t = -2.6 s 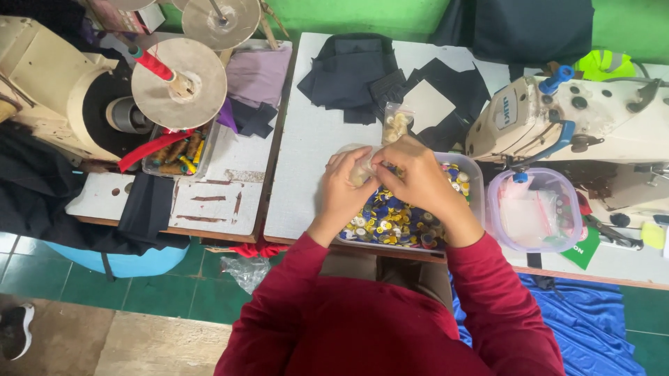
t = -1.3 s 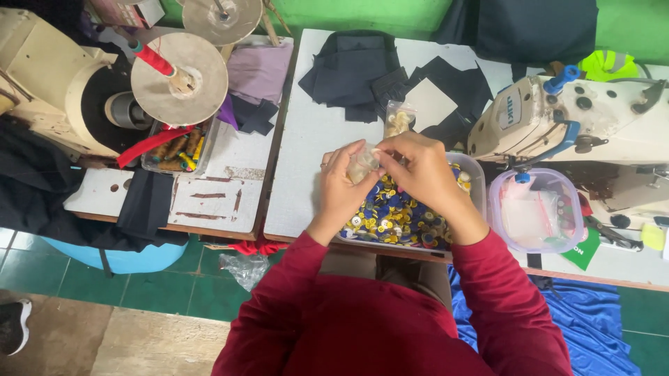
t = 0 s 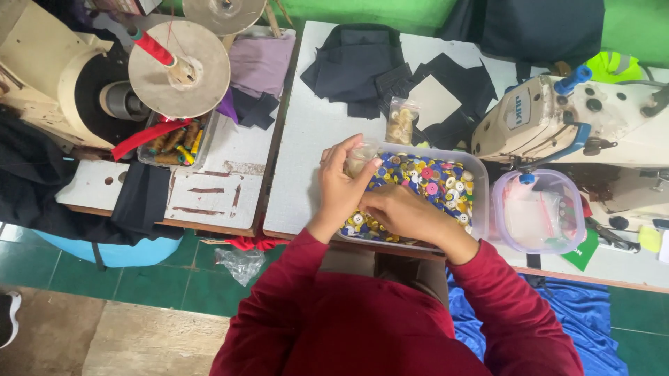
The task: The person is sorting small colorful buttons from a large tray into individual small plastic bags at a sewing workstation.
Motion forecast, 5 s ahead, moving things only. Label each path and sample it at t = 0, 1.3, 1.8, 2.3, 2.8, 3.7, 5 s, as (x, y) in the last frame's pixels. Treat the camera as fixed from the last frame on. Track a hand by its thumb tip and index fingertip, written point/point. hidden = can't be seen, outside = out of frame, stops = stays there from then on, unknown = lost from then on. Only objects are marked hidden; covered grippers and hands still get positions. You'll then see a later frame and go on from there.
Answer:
left hand: (380, 162)/(360, 137) (393, 175)/(377, 145) (381, 164)/(361, 139) (382, 164)/(361, 139) (382, 164)/(361, 140) (382, 166)/(360, 140) (390, 173)/(372, 144)
right hand: (369, 212)/(356, 214) (383, 157)/(377, 155) (386, 176)/(386, 174) (400, 166)/(393, 165) (402, 174)/(394, 172) (383, 150)/(379, 147) (408, 160)/(400, 162)

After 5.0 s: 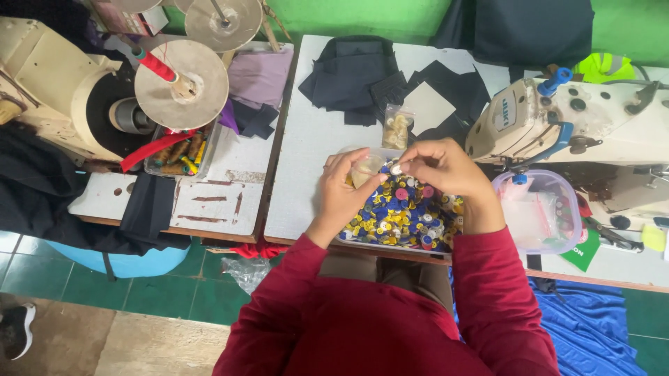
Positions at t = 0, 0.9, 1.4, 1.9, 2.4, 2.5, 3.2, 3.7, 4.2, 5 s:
small clear plastic bag of cream buttons: (366, 169) (368, 171) (367, 171) (366, 170) (364, 169) (364, 168) (364, 170) (351, 164) stops
left hand: (386, 177)/(368, 149) (387, 178)/(370, 151) (387, 177)/(369, 150) (387, 179)/(369, 152) (385, 175)/(365, 149) (385, 175)/(365, 149) (386, 177)/(366, 150) (370, 168)/(346, 146) stops
right hand: (402, 164)/(395, 167) (398, 182)/(396, 179) (398, 187)/(389, 175) (400, 153)/(400, 142) (390, 169)/(386, 168) (395, 168)/(393, 169) (386, 156)/(388, 152) (357, 231)/(347, 228) (373, 211)/(371, 208) (358, 214)/(358, 214)

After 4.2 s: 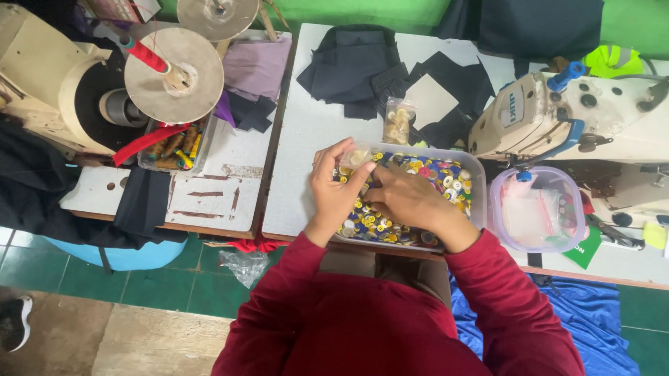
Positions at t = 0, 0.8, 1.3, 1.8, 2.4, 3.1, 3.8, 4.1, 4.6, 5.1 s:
right hand: (373, 206)/(371, 203) (358, 209)/(358, 209) (355, 223)/(353, 217) (372, 203)/(362, 204) (382, 180)/(377, 177) (382, 197)/(373, 193) (375, 183)/(369, 176) (377, 188)/(374, 189) (393, 151)/(389, 140) (371, 189)/(362, 189)

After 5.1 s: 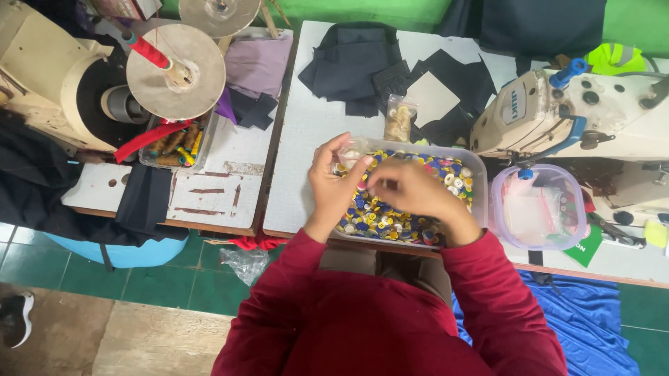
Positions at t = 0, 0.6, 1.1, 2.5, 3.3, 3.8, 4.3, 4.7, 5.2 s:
small clear plastic bag of cream buttons: (351, 155) (351, 154) (360, 163) (355, 159) (361, 161) (364, 161) (356, 159) stops
left hand: (370, 160)/(348, 136) (371, 159)/(347, 133) (385, 167)/(364, 140) (376, 161)/(354, 138) (385, 167)/(364, 141) (386, 169)/(365, 141) (377, 163)/(355, 138) stops
right hand: (372, 187)/(364, 187) (361, 211)/(358, 211) (388, 172)/(391, 165) (391, 168)/(384, 163) (394, 176)/(389, 170) (396, 150)/(397, 142) (382, 189)/(369, 193) (363, 202)/(366, 195) (395, 161)/(395, 157)

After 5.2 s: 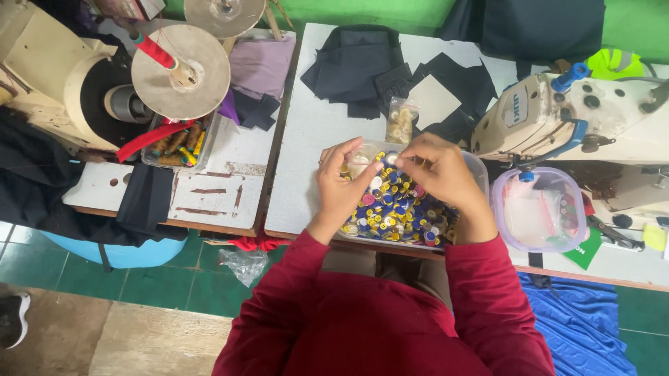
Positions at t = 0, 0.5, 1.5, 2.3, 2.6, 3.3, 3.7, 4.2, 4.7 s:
right hand: (398, 163)/(397, 159) (397, 147)/(396, 144) (384, 151)/(383, 137) (403, 140)/(402, 134) (387, 144)/(390, 141) (357, 216)/(359, 213) (387, 183)/(383, 177) (391, 141)/(393, 139) (378, 192)/(373, 192)

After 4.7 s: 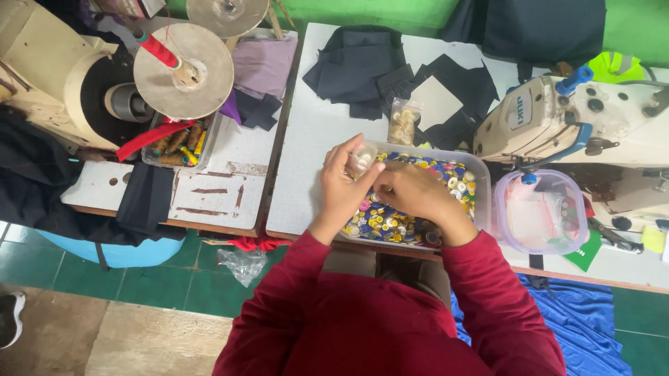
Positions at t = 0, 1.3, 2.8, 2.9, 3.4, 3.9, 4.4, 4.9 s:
small clear plastic bag of cream buttons: (362, 159) (390, 164) (385, 181) (385, 182) (390, 172) (390, 178) (396, 172) (385, 174)
left hand: (383, 167)/(361, 137) (379, 165)/(377, 134) (380, 163)/(381, 159) (379, 163)/(379, 156) (379, 164)/(376, 159) (387, 172)/(387, 166) (383, 167)/(382, 165) (378, 166)/(376, 163)
right hand: (380, 193)/(376, 193) (399, 160)/(397, 138) (389, 166)/(388, 161) (391, 164)/(390, 160) (397, 160)/(397, 156) (391, 170)/(390, 166) (401, 166)/(402, 164) (393, 163)/(392, 162)

